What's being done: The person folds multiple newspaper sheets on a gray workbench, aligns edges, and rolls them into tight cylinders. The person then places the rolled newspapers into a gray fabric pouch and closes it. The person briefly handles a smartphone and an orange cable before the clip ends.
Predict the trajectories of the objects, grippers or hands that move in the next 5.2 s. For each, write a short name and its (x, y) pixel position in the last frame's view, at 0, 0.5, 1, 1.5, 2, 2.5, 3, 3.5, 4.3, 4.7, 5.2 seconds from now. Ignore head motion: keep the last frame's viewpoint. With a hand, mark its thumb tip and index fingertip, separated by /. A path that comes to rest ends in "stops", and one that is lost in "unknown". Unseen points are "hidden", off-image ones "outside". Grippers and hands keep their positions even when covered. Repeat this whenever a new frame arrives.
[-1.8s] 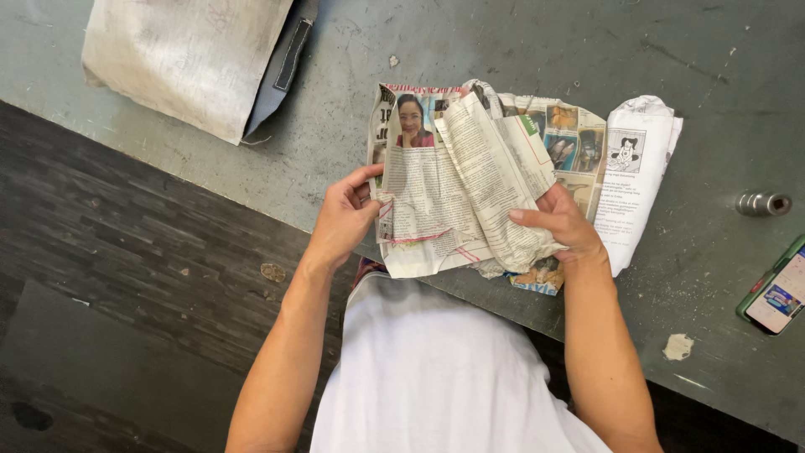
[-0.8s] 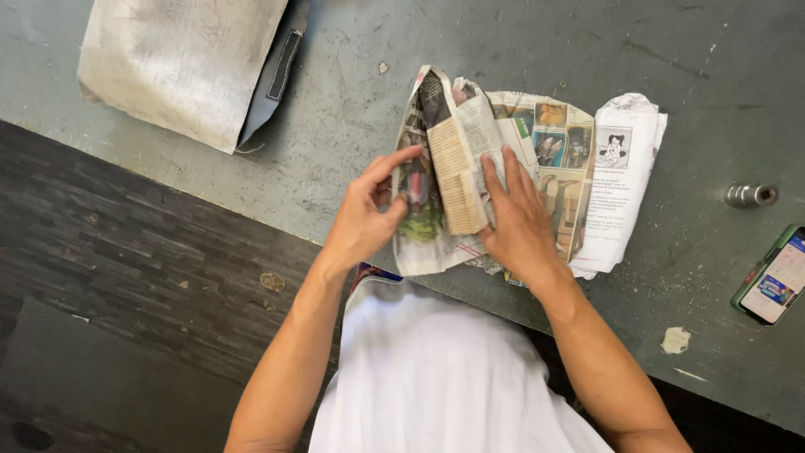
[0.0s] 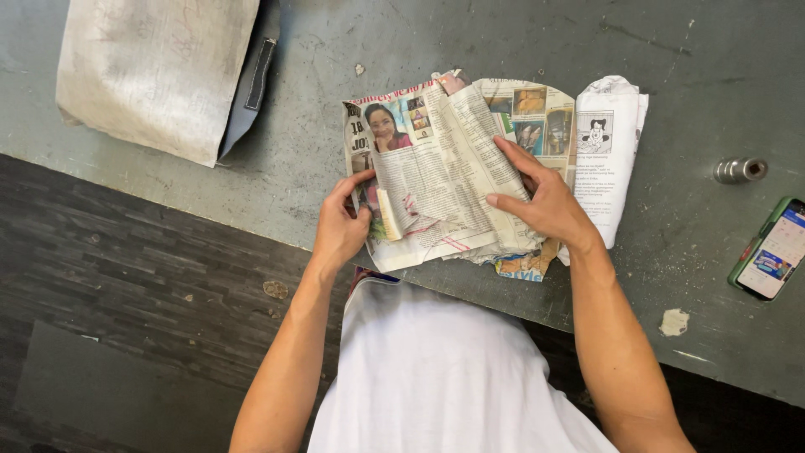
large newspaper sheet with crossword and portraits: (421, 176) (421, 177) (431, 175) (436, 177) (446, 170) (426, 165) (381, 133) (316, 2) (374, 123) (377, 120) (406, 79)
folded newspaper bundle with plain text: (493, 164) (491, 150) (527, 151) (528, 154) (539, 159) (558, 142) (552, 152) (572, 183) stops
left hand: (367, 206)/(376, 169) (369, 211)/(375, 176) (374, 210)/(368, 158) (380, 179)/(396, 136) (421, 119)/(403, 100) (376, 135)/(360, 132) (264, 82)/(246, 81) outside (270, 29)/(276, 29) (241, 12)/(253, 12) (427, 118)/(373, 37)
right hand: (486, 203)/(496, 138) (484, 186)/(521, 136) (518, 167)/(519, 141) (520, 163)/(519, 143) (518, 160)/(519, 145) (551, 152)/(539, 142) (528, 157)/(569, 98) (503, 111)/(492, 108) (535, 129)/(554, 86) (456, 57)/(453, 47) (527, 2)/outside

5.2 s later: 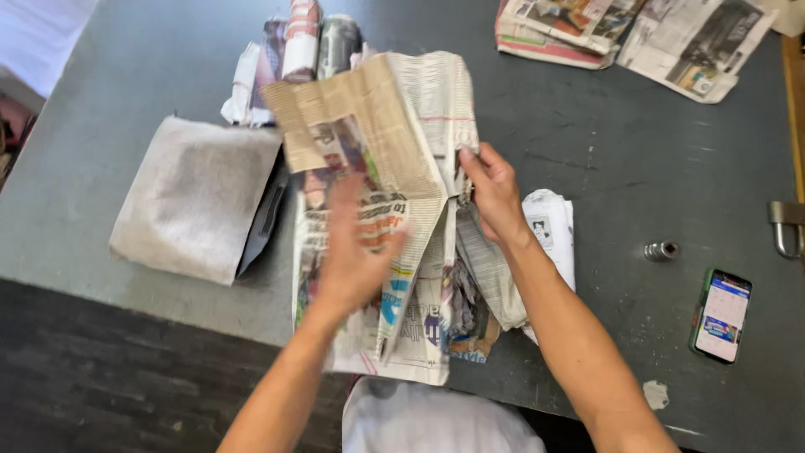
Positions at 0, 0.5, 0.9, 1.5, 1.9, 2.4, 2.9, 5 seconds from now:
large newspaper sheet with crossword and portraits: (384, 208) (395, 189) (359, 225) (399, 237) (404, 249) (421, 247) (414, 243) (518, 133)
left hand: (400, 234)/(358, 183) (296, 230)/(293, 215) (229, 216)/(227, 199) (243, 289)/(237, 270) (232, 285)/(238, 276) (257, 274)/(255, 254) (242, 294)/(238, 268) (354, 204)/(334, 150)
right hand: (463, 153)/(452, 149) (551, 144)/(534, 142) (500, 214)/(520, 169) (570, 166)/(571, 162) (563, 172)/(564, 167) (584, 183)/(578, 165) (603, 173)/(599, 160) (630, 187)/(629, 169)

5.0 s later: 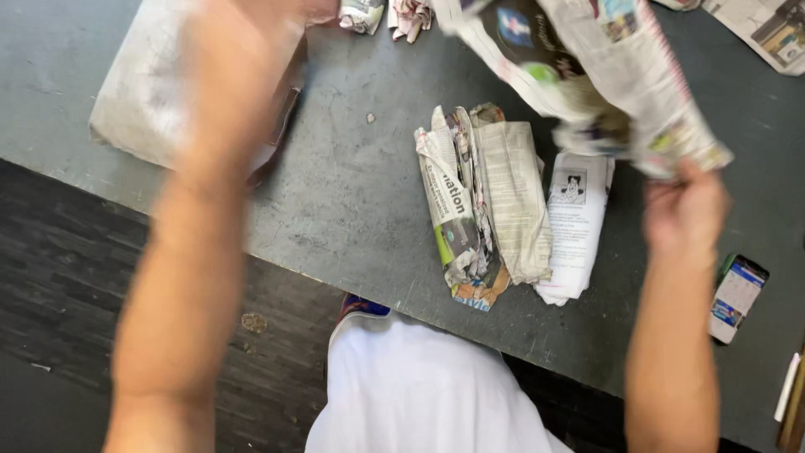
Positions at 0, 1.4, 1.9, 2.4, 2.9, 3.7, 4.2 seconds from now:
large newspaper sheet with crossword and portraits: (591, 63) (444, 135) (432, 155) (460, 117) (460, 123) (443, 123) (445, 119)
crumpled newspaper bundle with colorful photos: (459, 208) (593, 187) (500, 128) (398, 213) (399, 221) (393, 248) (395, 242)
folded newspaper bundle with plain text: (516, 201) (653, 194) (589, 167) (589, 167) (628, 188) (391, 197) (410, 181)
white printed paper roll: (575, 226) (674, 227) (657, 225) stops
left hand: (394, 114)/(377, 42) (327, 234)/(320, 223) (363, 253)/(356, 247) (356, 263)/(364, 266) (361, 264)/(367, 262) (381, 269)/(377, 265) (327, 173)/(318, 151)
right hand: (685, 153)/(688, 133) (589, 221)/(616, 174) (504, 190)/(519, 126) (460, 217)/(473, 165) (625, 215)/(634, 180) (432, 214)/(426, 185) (496, 256)/(498, 238)

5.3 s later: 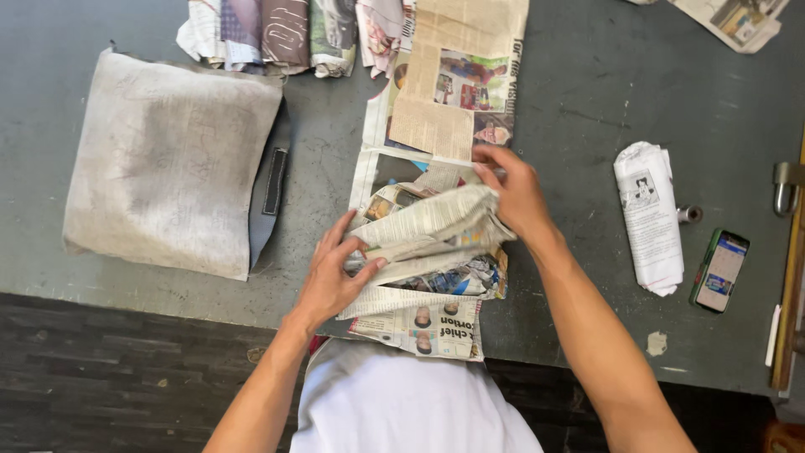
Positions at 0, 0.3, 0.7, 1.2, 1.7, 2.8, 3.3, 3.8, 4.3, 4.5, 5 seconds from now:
large newspaper sheet with crossword and portraits: (440, 145) (427, 146) (443, 156) (491, 164) (470, 183) (470, 183) (470, 183) (520, 178) (499, 179) (509, 178) (489, 204)
crumpled newspaper bundle with colorful photos: (421, 283) (421, 283) (421, 283) (423, 309) (425, 298) (442, 284) (436, 275) (436, 224) (451, 205) (462, 189) (602, 184)
folded newspaper bundle with plain text: (428, 229) (384, 225) (378, 238) (427, 254) (440, 263) hidden hidden hidden hidden hidden hidden
left hand: (381, 265)/(366, 259) (382, 278)/(370, 268) (382, 294)/(367, 291) (405, 312)/(389, 307) (405, 271)/(439, 251) (429, 273)/(436, 246) (409, 342)/(421, 314) (336, 294)/(340, 280) (358, 266)/(346, 254) (356, 278)/(349, 274) (482, 364)/(483, 352)
right hand: (475, 170)/(475, 150) (412, 159)/(415, 90) (473, 149)/(488, 87) (525, 193)/(565, 146) (459, 299)/(463, 247) (492, 318)/(500, 287) (455, 307)/(458, 255) (442, 253)/(474, 202) (454, 247)/(479, 184) (487, 225)/(503, 178) (567, 222)/(568, 192)

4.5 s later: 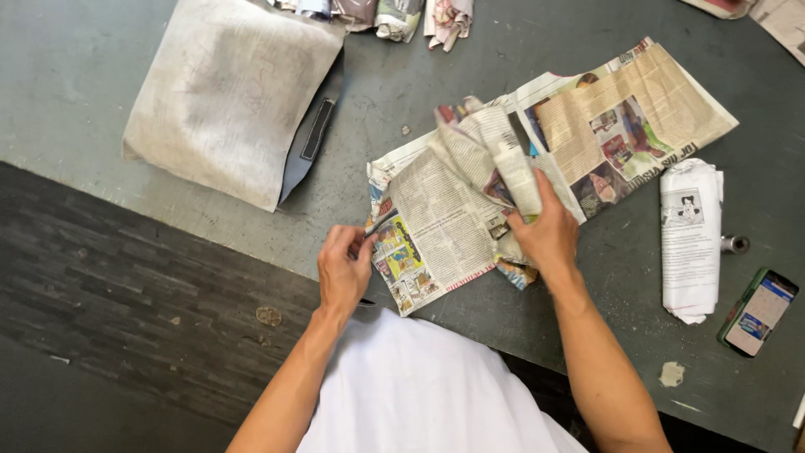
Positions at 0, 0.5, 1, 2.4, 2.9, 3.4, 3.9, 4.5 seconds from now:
large newspaper sheet with crossword and portraits: (547, 164) (522, 177) (538, 188) (538, 164) (515, 139) stops
crumpled newspaper bundle with colorful photos: (497, 176) (644, 190) (694, 234) (415, 201) (419, 229) (434, 231) (432, 224) (437, 215)
left hand: (376, 239)/(370, 234) (483, 338)/(487, 326) (490, 351)/(499, 341) (394, 221)/(384, 210) (335, 180)/(315, 157) (391, 178)/(367, 140) (412, 185)/(400, 139) (402, 182)/(406, 149)
right hand: (515, 216)/(541, 171) (600, 221)/(606, 194) (651, 266)/(655, 224) (426, 240)/(435, 188) (517, 271)/(542, 247) (458, 284)/(483, 241) (450, 297)/(499, 244) (435, 317)/(432, 261)

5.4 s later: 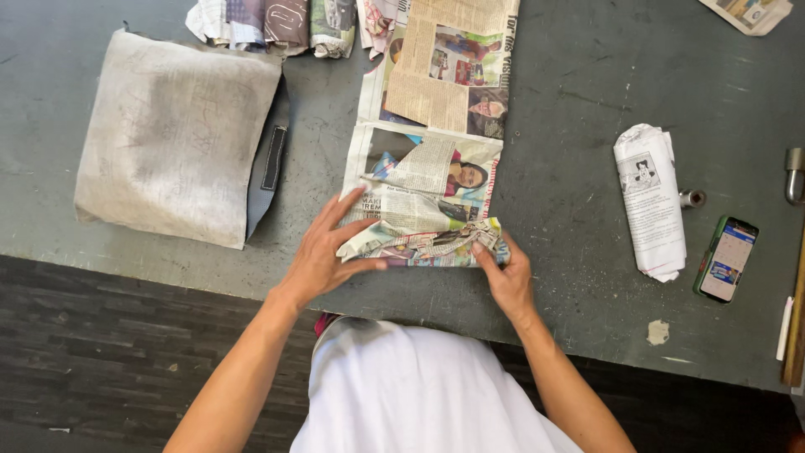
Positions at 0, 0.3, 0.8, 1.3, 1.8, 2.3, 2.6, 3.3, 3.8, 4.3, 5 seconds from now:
large newspaper sheet with crossword and portraits: (430, 138) (433, 140) (433, 128) (439, 126) (440, 128) (443, 158) (447, 158) (447, 134) (453, 115) (460, 84) (460, 76)
crumpled newspaper bundle with colorful photos: (415, 216) (414, 203) (424, 176) (404, 182) hidden hidden hidden hidden hidden hidden hidden
left hand: (382, 277)/(379, 221) (388, 231)/(381, 223) (398, 194)/(375, 195) (418, 244)/(412, 211) (429, 176)/(414, 181) (428, 225)/(420, 219) (435, 214)/(428, 202) (441, 164)/(430, 160) (456, 124)/(455, 109) (463, 66)/(454, 65) (474, 47)/(468, 14)
right hand: (474, 247)/(480, 226) (481, 241)/(483, 228) (435, 250)/(451, 202) (433, 254)/(431, 217) (430, 238)/(434, 197) (440, 254)/(441, 223) (437, 261)/(441, 221) (440, 222)/(450, 180) (447, 181)/(461, 141) (458, 112)/(465, 86) (475, 50)/(478, 16)

